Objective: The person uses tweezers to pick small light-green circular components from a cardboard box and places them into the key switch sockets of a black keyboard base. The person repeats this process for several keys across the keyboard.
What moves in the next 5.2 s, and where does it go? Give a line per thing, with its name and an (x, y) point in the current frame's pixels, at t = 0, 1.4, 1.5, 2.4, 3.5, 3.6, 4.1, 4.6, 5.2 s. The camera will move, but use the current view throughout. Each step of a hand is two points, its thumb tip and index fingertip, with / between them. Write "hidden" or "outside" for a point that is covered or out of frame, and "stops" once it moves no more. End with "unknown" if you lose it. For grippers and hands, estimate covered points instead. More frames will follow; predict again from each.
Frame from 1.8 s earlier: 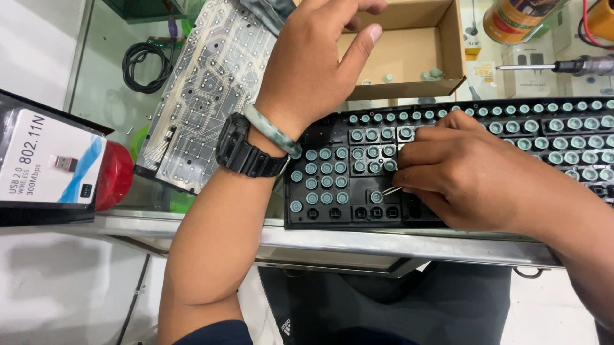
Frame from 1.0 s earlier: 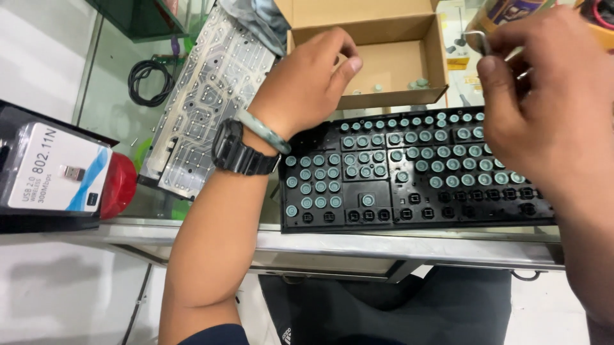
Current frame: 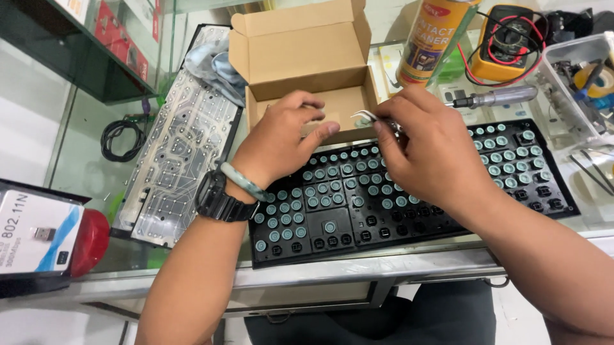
metal curved tweezers: (378, 120) (385, 125) (384, 128) (390, 137) (384, 125) (384, 120) (376, 123) (379, 125) (385, 119)
left hand: (336, 126)/(327, 116) (357, 133)/(357, 129) (356, 134)/(359, 129) (358, 142)/(366, 149) (317, 91)/(332, 111) (310, 92)/(310, 92) (363, 133)/(352, 131) (351, 127)/(357, 137) (353, 116)/(350, 105)
right hand: (380, 125)/(376, 115) (369, 128)/(369, 128) (365, 131)/(369, 133) (361, 147)/(377, 158) (361, 136)/(368, 145) (362, 132)/(370, 140) (363, 139)/(361, 141) (361, 140)/(365, 147) (368, 129)/(370, 138)

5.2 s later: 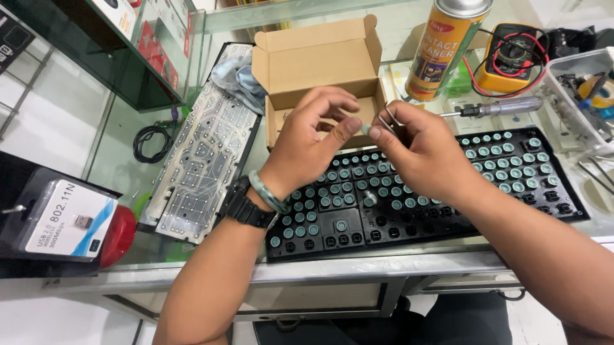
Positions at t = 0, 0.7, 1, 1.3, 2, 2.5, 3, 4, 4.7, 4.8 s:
metal curved tweezers: (391, 123) (389, 122) (391, 125) (383, 131) (377, 138) (372, 142) (379, 135) (401, 110) (376, 119) (375, 119)
light-green rubber dome: (366, 128) (369, 132) hidden hidden hidden hidden hidden (357, 122) (348, 107) (348, 107)
left hand: (362, 117)/(359, 110) (366, 131)/(361, 132) (364, 125)/(360, 132) (363, 127)/(357, 134) (361, 140)/(351, 150) (358, 147)/(351, 150) (361, 145)/(355, 147) (363, 128)/(367, 112) (351, 112)/(351, 92) (352, 114)/(352, 94)
right hand: (376, 132)/(378, 140) (372, 131)/(371, 135) (372, 131)/(374, 131) (371, 128)/(377, 133) (372, 141)/(373, 144) (370, 145)/(373, 148) (377, 143)/(374, 142) (383, 121)/(377, 107) (378, 121)/(374, 113) (378, 122)/(372, 113)

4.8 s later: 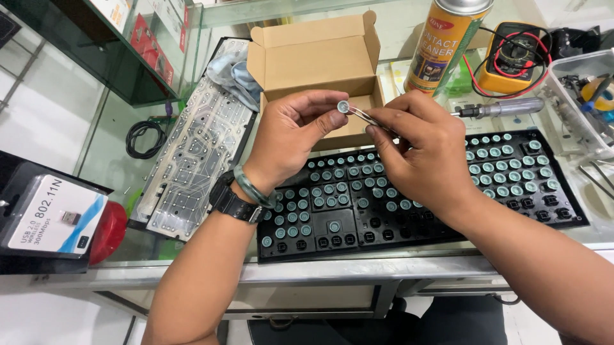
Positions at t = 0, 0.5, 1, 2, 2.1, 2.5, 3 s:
metal curved tweezers: (369, 119) (368, 120) (366, 121) (352, 175) (360, 190) (397, 210) (391, 216)
light-green rubber dome: (342, 106) (342, 108) (341, 110) (328, 175) (338, 193) (379, 215) (374, 221)
left hand: (346, 113)/(347, 92) (344, 113)/(347, 93) (346, 115)/(347, 96) (312, 100)/(318, 82) (313, 105)/(320, 87) (328, 118)/(336, 106) (330, 122)/(337, 102)
right hand: (373, 122)/(367, 113) (371, 125)/(365, 116) (370, 124)/(362, 118) (360, 180)/(352, 178) (371, 193)/(363, 195) (422, 205)/(404, 214) (418, 208)/(407, 222)

